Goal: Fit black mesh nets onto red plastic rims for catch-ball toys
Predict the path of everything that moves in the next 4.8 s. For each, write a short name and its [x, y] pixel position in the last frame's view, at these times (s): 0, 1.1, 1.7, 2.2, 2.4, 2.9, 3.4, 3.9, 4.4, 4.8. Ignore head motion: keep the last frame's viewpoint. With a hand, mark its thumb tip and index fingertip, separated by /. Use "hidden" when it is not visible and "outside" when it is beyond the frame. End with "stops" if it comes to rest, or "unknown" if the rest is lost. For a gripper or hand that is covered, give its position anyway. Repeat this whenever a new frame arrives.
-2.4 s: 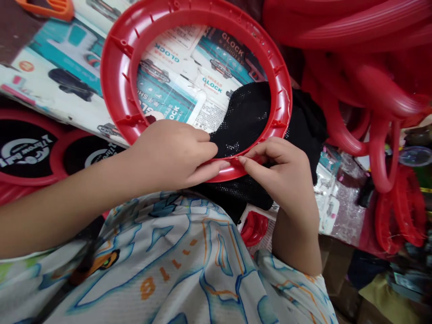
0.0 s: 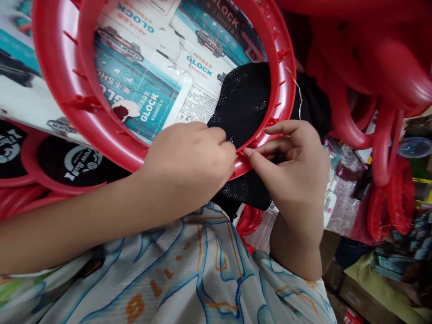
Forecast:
red plastic rim: [165, 54] [164, 56] [164, 61] [164, 58] [169, 58] [174, 48] [167, 45] [173, 51] [183, 44] [181, 46]
left hand: [226, 154]/[210, 162] [207, 160]/[179, 158] [213, 153]/[196, 163] [197, 158]/[178, 165] unknown
right hand: [249, 150]/[263, 134] [241, 150]/[251, 132] [254, 147]/[254, 124] [240, 150]/[253, 139] [233, 152]/[245, 141] [235, 147]/[238, 135] [240, 146]/[231, 134] [241, 149]/[250, 137] [243, 153]/[246, 140] [235, 145]/[230, 149]

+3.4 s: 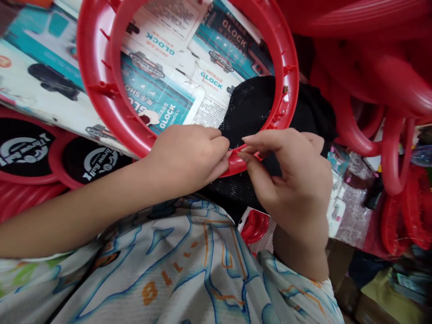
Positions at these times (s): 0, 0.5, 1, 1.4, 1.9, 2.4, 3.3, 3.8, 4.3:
red plastic rim: [188, 67] [191, 71] [200, 66] [199, 67] [198, 66] [194, 66] [194, 67] [187, 66] [186, 62]
right hand: [248, 151]/[240, 141] [247, 154]/[256, 143] [250, 158]/[252, 146] [242, 151]/[238, 154] [240, 148]/[246, 156] [240, 145]/[244, 151] [242, 148]/[249, 163] [244, 149]/[252, 162] [256, 142]/[263, 148]

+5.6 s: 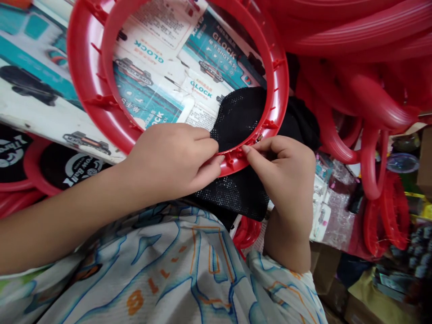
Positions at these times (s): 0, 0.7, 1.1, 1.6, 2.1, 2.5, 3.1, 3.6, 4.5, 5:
red plastic rim: [178, 72] [178, 73] [175, 70] [175, 73] [178, 74] [184, 71] [189, 72] [195, 75] [207, 78] [205, 77]
left hand: [217, 152]/[200, 160] [229, 148]/[214, 155] [228, 150]/[213, 158] [224, 149]/[207, 156] [219, 155]/[207, 158] [225, 157]/[226, 147] [225, 154]/[206, 160] [220, 154]/[204, 155] [219, 156]/[205, 158] [224, 155]/[207, 157]
right hand: [246, 146]/[247, 153] [255, 146]/[251, 147] [266, 136]/[265, 142] [250, 153]/[247, 155] [250, 144]/[245, 151] [250, 142]/[245, 149] [240, 151]/[239, 158] [244, 152]/[237, 160] [249, 151]/[240, 154] [243, 152]/[240, 151]

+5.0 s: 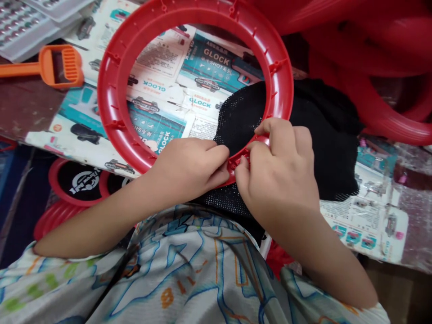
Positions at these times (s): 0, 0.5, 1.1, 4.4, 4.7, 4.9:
red plastic rim: [195, 92] [194, 91] [194, 90] [263, 168] [263, 168] [258, 180]
black mesh net with white logo: [239, 135] [239, 135] [239, 135] hidden hidden [280, 182]
right hand: [247, 154]/[247, 154] [240, 154]/[245, 153] [257, 147]/[251, 150] unknown

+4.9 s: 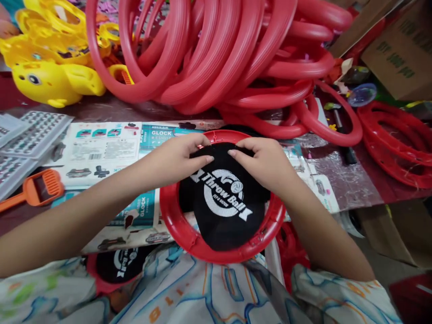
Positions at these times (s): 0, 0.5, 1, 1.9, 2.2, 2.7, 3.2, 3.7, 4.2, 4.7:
red plastic rim: [222, 195] [219, 203] [217, 203] [218, 201] [218, 202] [220, 200] [210, 205] [208, 214] stops
black mesh net with white logo: [223, 194] [221, 181] [220, 177] [219, 177] [219, 178] [218, 176] [206, 187] [201, 197] [202, 194] [204, 195]
left hand: [215, 159]/[211, 159] [220, 138]/[217, 138] [217, 136]/[211, 143] [214, 138]/[210, 142] [214, 139]/[210, 142] [207, 136]/[203, 140] [192, 150]/[193, 147] [198, 163]/[192, 163] [196, 160]/[191, 168] [195, 162]/[193, 167]
right hand: [230, 150]/[230, 156] [230, 138]/[230, 142] [231, 138]/[227, 141] [230, 142]/[226, 140] [229, 144]/[226, 143] [233, 142]/[228, 137] [214, 147]/[213, 148] [218, 168]/[209, 168] [216, 166]/[204, 166] [212, 170]/[207, 165]

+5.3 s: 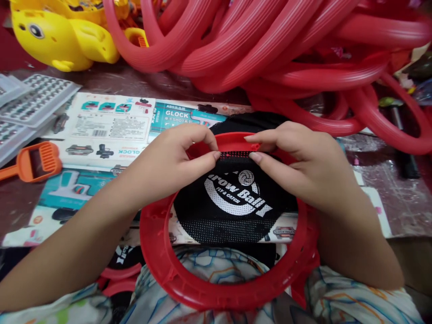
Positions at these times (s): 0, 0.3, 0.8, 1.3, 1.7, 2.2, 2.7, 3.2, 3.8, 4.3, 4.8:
red plastic rim: [228, 221] [227, 221] [224, 221] [225, 220] [224, 221] [213, 226] [220, 230] [204, 225] [202, 225] [203, 226] [205, 222]
black mesh net with white logo: [228, 197] [229, 198] [230, 198] [229, 198] [229, 197] [220, 199] [220, 204] [213, 201] stops
left hand: [217, 154]/[213, 157] [217, 155]/[213, 158] [217, 155]/[220, 153] [217, 162]/[244, 157] [211, 159]/[236, 146] [223, 137]/[214, 135] [227, 156]/[236, 139] [216, 167]/[240, 165] [217, 167]/[243, 157] [223, 170]/[239, 160] [217, 164]/[235, 148]
right hand: [256, 152]/[243, 140] [259, 150]/[245, 141] [266, 152]/[255, 153] [261, 156]/[253, 158] [256, 155]/[253, 150] [256, 155]/[246, 148] [266, 159]/[254, 166] [264, 158]/[251, 163] [262, 158]/[245, 160] [252, 160]/[242, 155] [256, 160]/[243, 144]

